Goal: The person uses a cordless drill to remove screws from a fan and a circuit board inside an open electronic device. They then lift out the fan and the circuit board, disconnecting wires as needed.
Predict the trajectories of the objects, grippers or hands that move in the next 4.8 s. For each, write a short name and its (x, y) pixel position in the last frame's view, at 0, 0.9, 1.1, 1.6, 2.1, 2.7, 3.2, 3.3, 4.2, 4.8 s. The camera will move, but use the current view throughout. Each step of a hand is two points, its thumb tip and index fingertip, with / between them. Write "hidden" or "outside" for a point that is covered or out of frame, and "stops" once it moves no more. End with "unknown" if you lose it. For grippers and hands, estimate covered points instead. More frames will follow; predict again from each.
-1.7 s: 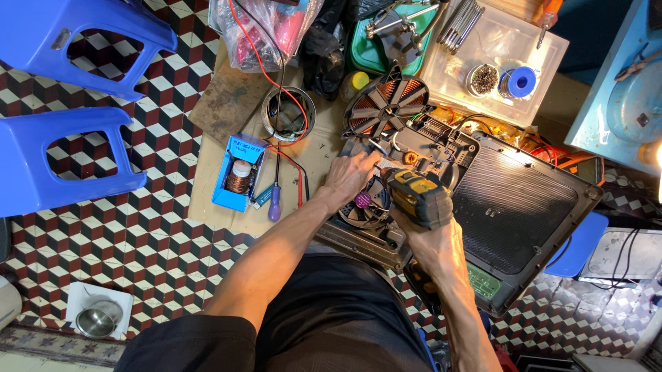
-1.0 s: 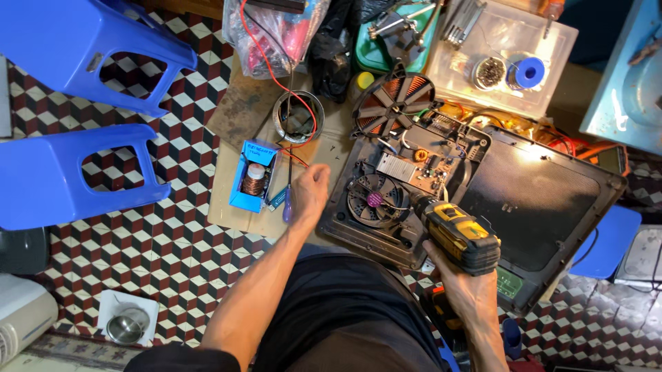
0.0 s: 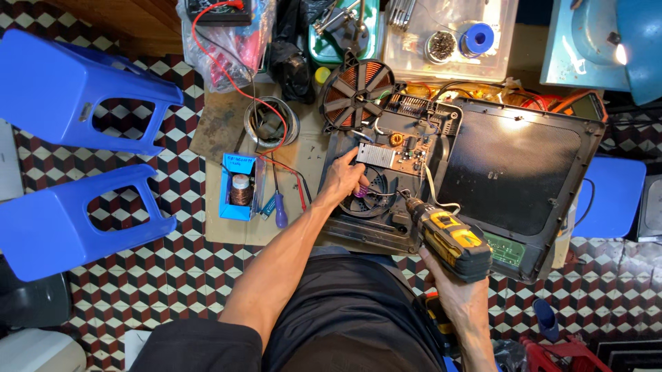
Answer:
yellow and black cordless drill: (452, 241) (436, 235) (439, 235) (437, 235) (440, 237) (440, 241) (441, 239) (444, 239) (448, 244) (465, 231)
left hand: (361, 167)/(356, 147) (351, 157)/(356, 155) (350, 153)/(354, 147) (349, 154)/(354, 150) (351, 154)/(359, 165) (351, 155)/(356, 156) (356, 151)/(360, 160) (356, 151)/(359, 157) (353, 172)/(340, 147) (368, 168)/(363, 152)
right hand: (423, 255)/(433, 244) (408, 251)/(422, 243) (409, 250)/(424, 243) (409, 252)/(424, 241) (413, 254)/(426, 246) (413, 258)/(423, 250) (415, 258)/(423, 251) (417, 255)/(428, 246) (423, 260)/(431, 260) (438, 241)/(442, 235)

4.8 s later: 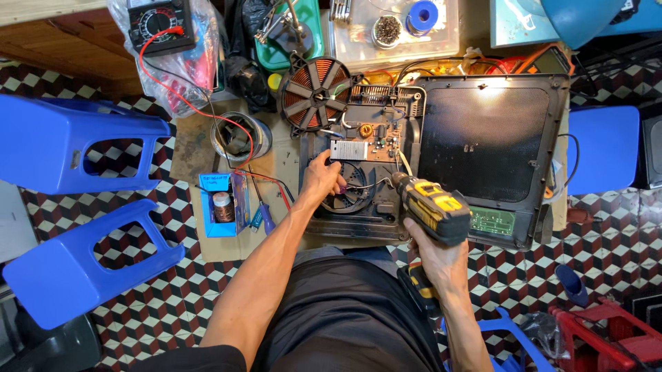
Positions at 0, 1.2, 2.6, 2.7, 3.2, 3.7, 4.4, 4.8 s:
yellow and black cordless drill: (434, 209) (454, 195) (463, 143) (464, 142) (461, 141) (438, 118) (442, 111) (445, 115)
left hand: (338, 164)/(333, 149) (336, 162)/(331, 152) (343, 165)/(327, 150) (343, 165)/(327, 149) (344, 166)/(327, 149) (344, 167)/(327, 149) (357, 155)/(347, 138) (363, 161)/(356, 146)
right hand: (409, 224)/(414, 217) (429, 206)/(439, 195) (437, 154)/(441, 153) (437, 154)/(441, 151) (434, 154)/(439, 149) (427, 139)/(439, 120) (420, 129)/(430, 111) (422, 136)/(432, 122)

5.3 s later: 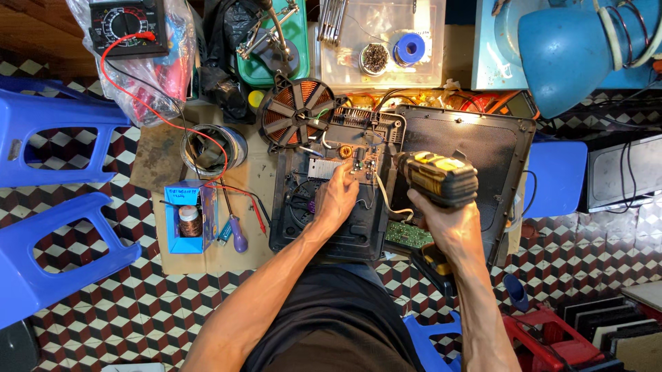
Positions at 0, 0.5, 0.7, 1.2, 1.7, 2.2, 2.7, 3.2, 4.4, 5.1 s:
yellow and black cordless drill: (440, 179) (429, 214) (412, 216) (420, 211) (430, 228) (425, 219) (390, 173) (362, 158) (355, 159) (337, 144)
left hand: (358, 181)/(351, 161) (356, 179)/(359, 170) (322, 186)/(323, 179) (306, 195)/(305, 191) (307, 190)/(308, 188) (288, 177)/(289, 167) (285, 174)/(285, 166) (309, 166)/(306, 153) (310, 171)/(305, 155) (311, 172)/(306, 155)
right hand: (411, 195)/(423, 184) (396, 234)/(405, 223) (380, 238)/(389, 227) (389, 224)/(401, 211) (402, 239)/(410, 231) (395, 232)/(404, 220) (362, 192)/(370, 182) (342, 180)/(351, 166) (337, 181)/(346, 167) (326, 168)/(335, 154)

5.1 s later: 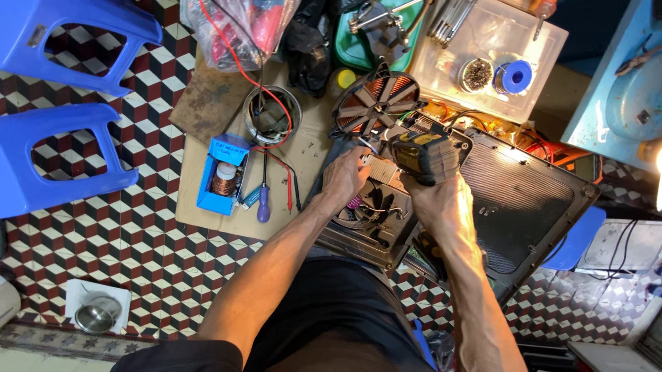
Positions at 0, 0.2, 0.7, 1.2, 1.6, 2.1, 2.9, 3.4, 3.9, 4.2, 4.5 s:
yellow and black cordless drill: (424, 157) (412, 165) (419, 158) (425, 166) (427, 167) (443, 180) (470, 292) (460, 306) (453, 326) (469, 316) (460, 307)
left hand: (369, 169)/(369, 150) (366, 169)/(367, 149) (365, 168)/(361, 148) (379, 152)/(375, 143) (383, 144)/(379, 138) (383, 141)/(380, 138) (369, 169)/(363, 166) (332, 173)/(332, 166) (372, 173)/(369, 171) (300, 180)/(299, 173) (285, 182)/(286, 182)
right hand: (406, 178)/(415, 165) (406, 178)/(424, 155) (398, 176)/(405, 155) (401, 184)/(409, 169) (404, 185)/(413, 166) (415, 196)/(429, 181) (438, 293)/(442, 285) (428, 308)/(437, 295) (424, 325)/(440, 312) (435, 319)/(445, 305) (426, 311)/(436, 300)

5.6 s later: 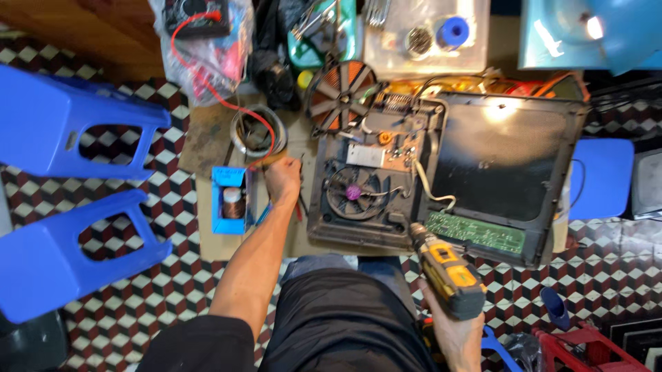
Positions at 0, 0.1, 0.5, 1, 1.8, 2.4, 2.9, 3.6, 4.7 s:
yellow and black cordless drill: (448, 274) (447, 271) (451, 264) (481, 265) (509, 271) (509, 263) (527, 260) outside (648, 209)
left hand: (298, 157)/(296, 159) (298, 156)/(293, 157) (300, 158)/(297, 161) (307, 163)/(305, 164) (414, 176)/(413, 172) (429, 157)/(423, 159) (429, 149)/(424, 151) (437, 151)/(426, 155) (440, 152)/(430, 154)
right hand: (423, 286)/(440, 272) (422, 285)/(438, 274) (429, 277)/(441, 267) (454, 271)/(463, 261) (482, 273)/(487, 266) (486, 266)/(490, 259) (508, 261)/(513, 255) outside (649, 209)/(637, 199)

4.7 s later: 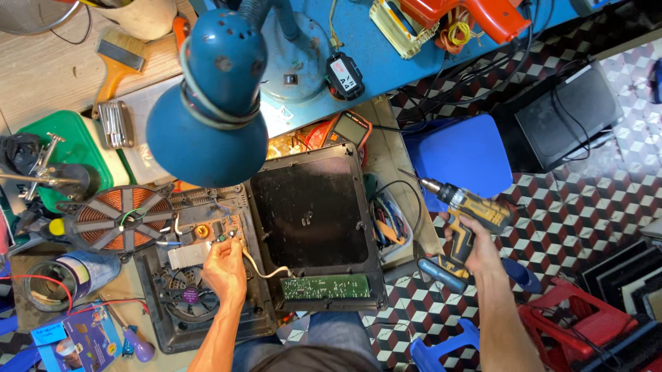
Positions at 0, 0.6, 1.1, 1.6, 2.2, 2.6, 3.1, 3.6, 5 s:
yellow and black cordless drill: (472, 211) (441, 177) (433, 184) (435, 181) (435, 195) (428, 209) stops
left hand: (236, 240)/(234, 241) (238, 235)/(235, 237) (238, 237)/(234, 238) (241, 237)/(236, 239) (249, 240)/(240, 242) (246, 236)/(237, 248) (228, 231)/(220, 240) (200, 268)/(185, 250) (187, 253)/(186, 247)
right hand: (461, 218)/(455, 207) (433, 182)/(422, 179) (422, 213)/(444, 200) (423, 213)/(447, 197) (426, 233)/(446, 222) (426, 265)/(440, 247) (250, 306)/(254, 291) (213, 253)/(226, 247) (219, 247)/(231, 246)

